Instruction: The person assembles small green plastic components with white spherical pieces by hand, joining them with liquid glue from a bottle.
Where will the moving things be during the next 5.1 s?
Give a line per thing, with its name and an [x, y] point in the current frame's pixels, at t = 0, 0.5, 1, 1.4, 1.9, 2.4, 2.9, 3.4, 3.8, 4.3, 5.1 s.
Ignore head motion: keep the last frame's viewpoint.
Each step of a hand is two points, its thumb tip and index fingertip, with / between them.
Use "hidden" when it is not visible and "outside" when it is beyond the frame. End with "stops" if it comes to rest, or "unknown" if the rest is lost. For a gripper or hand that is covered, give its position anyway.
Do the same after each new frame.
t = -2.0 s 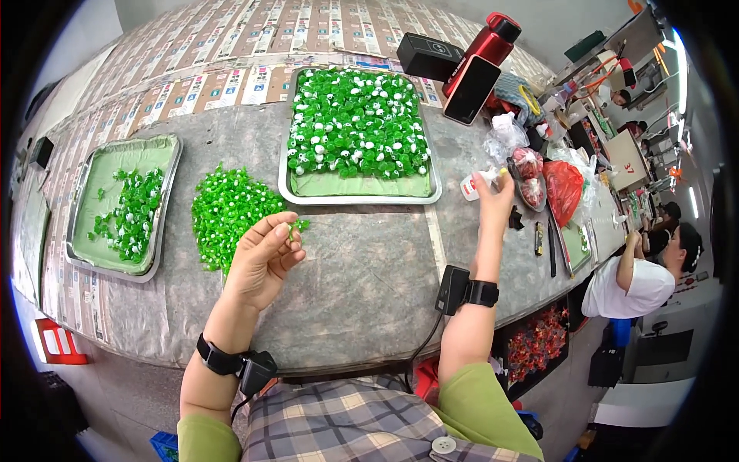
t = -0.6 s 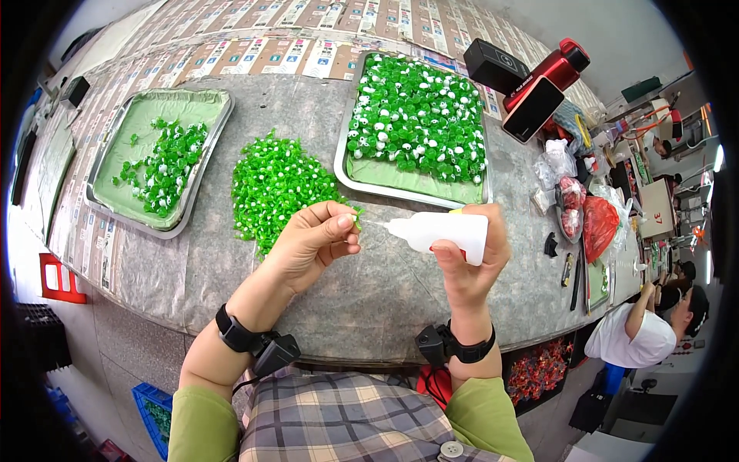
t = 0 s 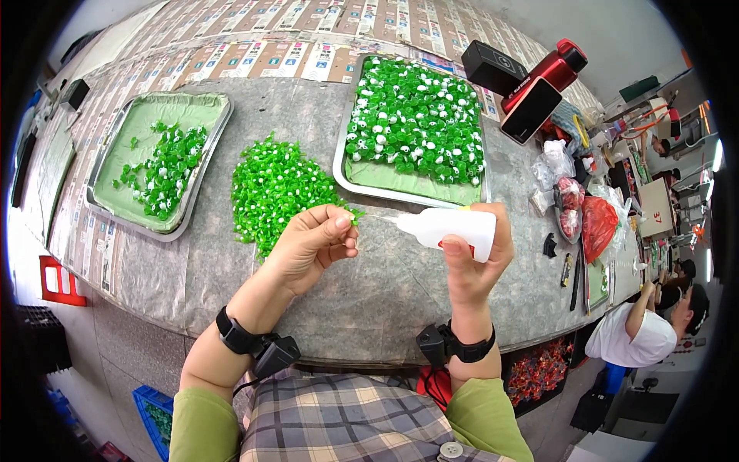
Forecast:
white glue bottle with red label: [451, 230] [445, 232] [525, 176] [527, 201] stops
small green plastic stem piece: [356, 216] [352, 214] [347, 214] [351, 212] [350, 214] [358, 227] [359, 225] [361, 229] [362, 229] [369, 235] [362, 230]
white ball piece with green base: hidden hidden hidden hidden hidden [421, 200] [369, 224] [372, 229] [371, 228] [374, 234] [369, 229]
left hand: [343, 216]/[347, 221] [342, 216]/[346, 207] [337, 214]/[340, 205] [336, 212]/[337, 204] [338, 214]/[341, 206] [350, 225]/[354, 218] [348, 222]/[355, 216] [351, 226]/[355, 220] [353, 227]/[355, 220] [360, 234]/[362, 225] [354, 231]/[354, 225]
right hand: [441, 239]/[465, 217] [432, 240]/[456, 219] [517, 182]/[524, 175] [521, 195]/[532, 191] [477, 185]/[487, 173] [427, 202]/[434, 180] [377, 226]/[368, 211] [382, 231]/[376, 218] [384, 228]/[375, 217] [384, 231]/[375, 228] [377, 235]/[375, 219]

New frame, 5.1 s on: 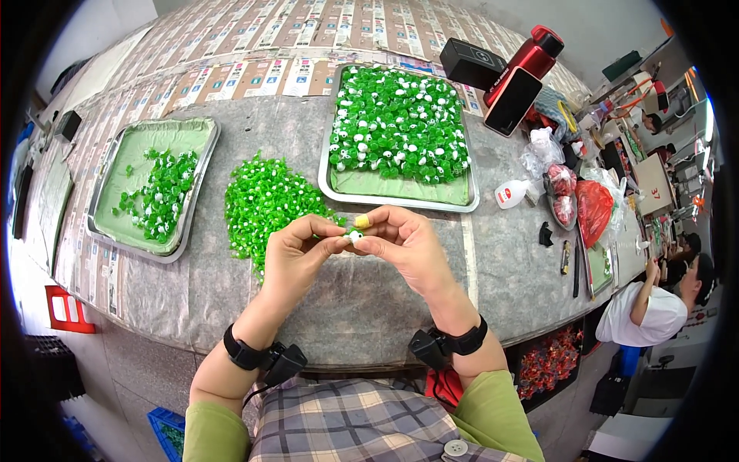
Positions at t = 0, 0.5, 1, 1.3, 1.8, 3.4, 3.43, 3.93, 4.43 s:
white glue bottle with red label: [512, 193] [512, 193] [512, 193] [512, 193] [512, 193] [512, 193] [512, 193] [521, 182] [448, 223]
left hand: [341, 239]/[341, 234] [342, 245]/[340, 236] [175, 186]/[196, 168] [213, 185]/[243, 171] unknown
right hand: [363, 241]/[360, 225] [362, 239]/[351, 227] [344, 236]/[340, 217] [327, 257]/[323, 242] [368, 237]/[369, 229] [484, 187]/[492, 178] [516, 175]/[525, 169] [515, 178]/[521, 173] [445, 236]/[469, 203]

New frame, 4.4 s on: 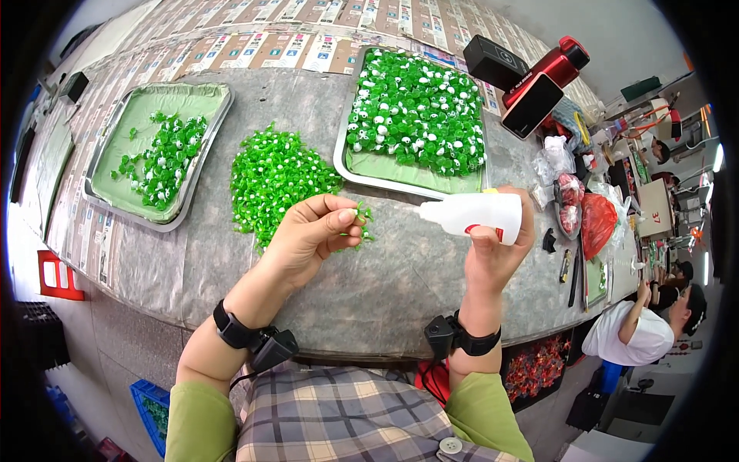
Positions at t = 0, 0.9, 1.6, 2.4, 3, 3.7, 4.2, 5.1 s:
white glue bottle with red label: [476, 216] [460, 223] [457, 225] [522, 186] [527, 198] stops
right hand: [470, 230]/[492, 199] [451, 235]/[476, 208] [451, 236]/[472, 211] [515, 185]/[526, 177] [469, 162]/[483, 150] [384, 221]/[383, 208] [379, 228]/[374, 221] [371, 236]/[369, 220]

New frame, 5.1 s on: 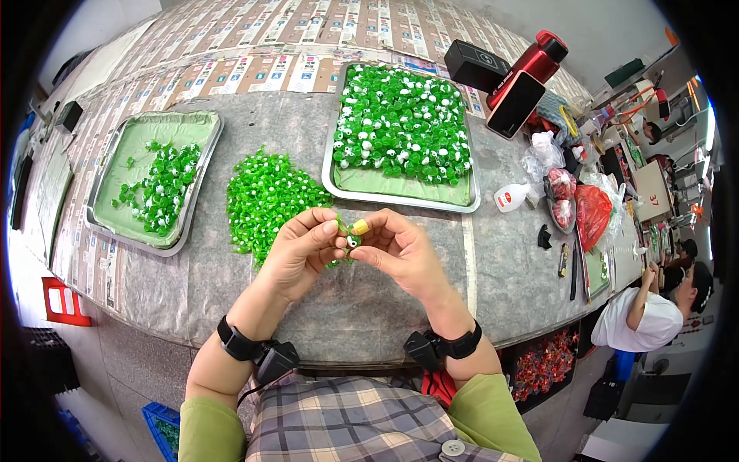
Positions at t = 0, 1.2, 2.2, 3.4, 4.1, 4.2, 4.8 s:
white glue bottle with red label: [510, 198] [510, 198] [510, 198] [478, 194] [428, 234] stops
small green plastic stem piece: [344, 229] [355, 242] hidden hidden hidden hidden hidden
left hand: [330, 223]/[332, 217] [350, 249]/[347, 240] [332, 220]/[338, 207] [332, 223]/[338, 217] unknown
right hand: [361, 247]/[358, 232] [369, 243]/[360, 230] [371, 248]/[378, 238] [476, 203]/[487, 189] [423, 242]/[442, 220] [422, 243]/[441, 220] [427, 236]/[446, 216]

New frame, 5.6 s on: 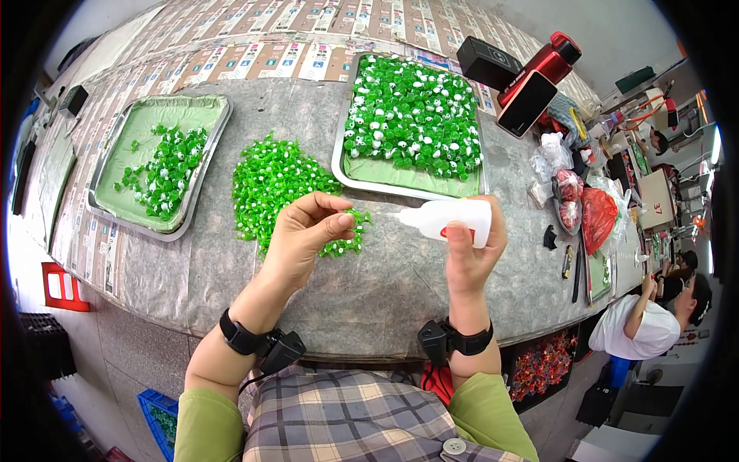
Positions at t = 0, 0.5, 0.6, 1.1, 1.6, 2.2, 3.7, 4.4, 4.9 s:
white glue bottle with red label: [450, 221] [525, 200] stops
small green plastic stem piece: [358, 216] [346, 210] [346, 209] [349, 211] [357, 221] [360, 218] [316, 186] hidden hidden
white ball piece with green base: hidden hidden hidden hidden [372, 219] [375, 217] [322, 182] hidden hidden
left hand: [346, 216]/[346, 206] [337, 212]/[336, 204] [338, 211]/[337, 203] [339, 211]/[340, 203] [344, 215]/[349, 209] [347, 217]/[347, 211] [309, 193]/[307, 185] [208, 160]/[213, 138] [149, 157]/[147, 144]
right hand: [448, 227]/[463, 211] [520, 193]/[529, 189] [526, 196]/[539, 195] [464, 181]/[477, 169] [381, 226]/[375, 204] [380, 226]/[379, 205] [399, 211]/[392, 192] [403, 209]/[395, 200] [395, 208]/[392, 198]

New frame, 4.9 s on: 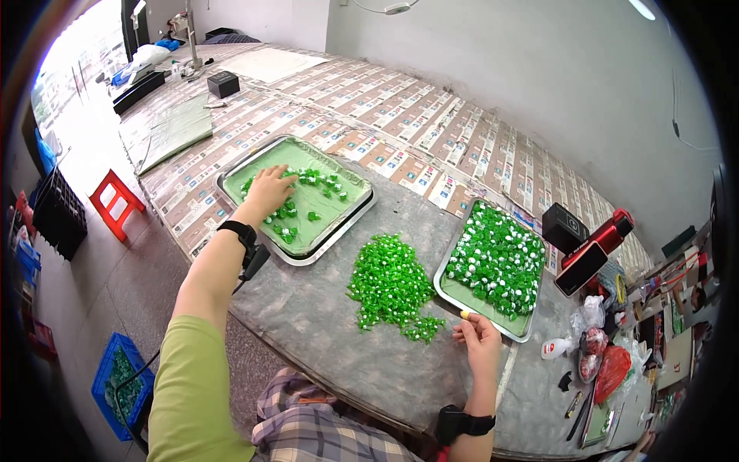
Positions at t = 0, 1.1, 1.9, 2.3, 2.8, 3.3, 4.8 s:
left hand: [293, 190]/[295, 178] [330, 244]/[323, 229] [331, 240]/[324, 229] [333, 243]/[330, 234] [329, 243]/[326, 236] [329, 257]/[328, 248] [445, 301]/[447, 301]

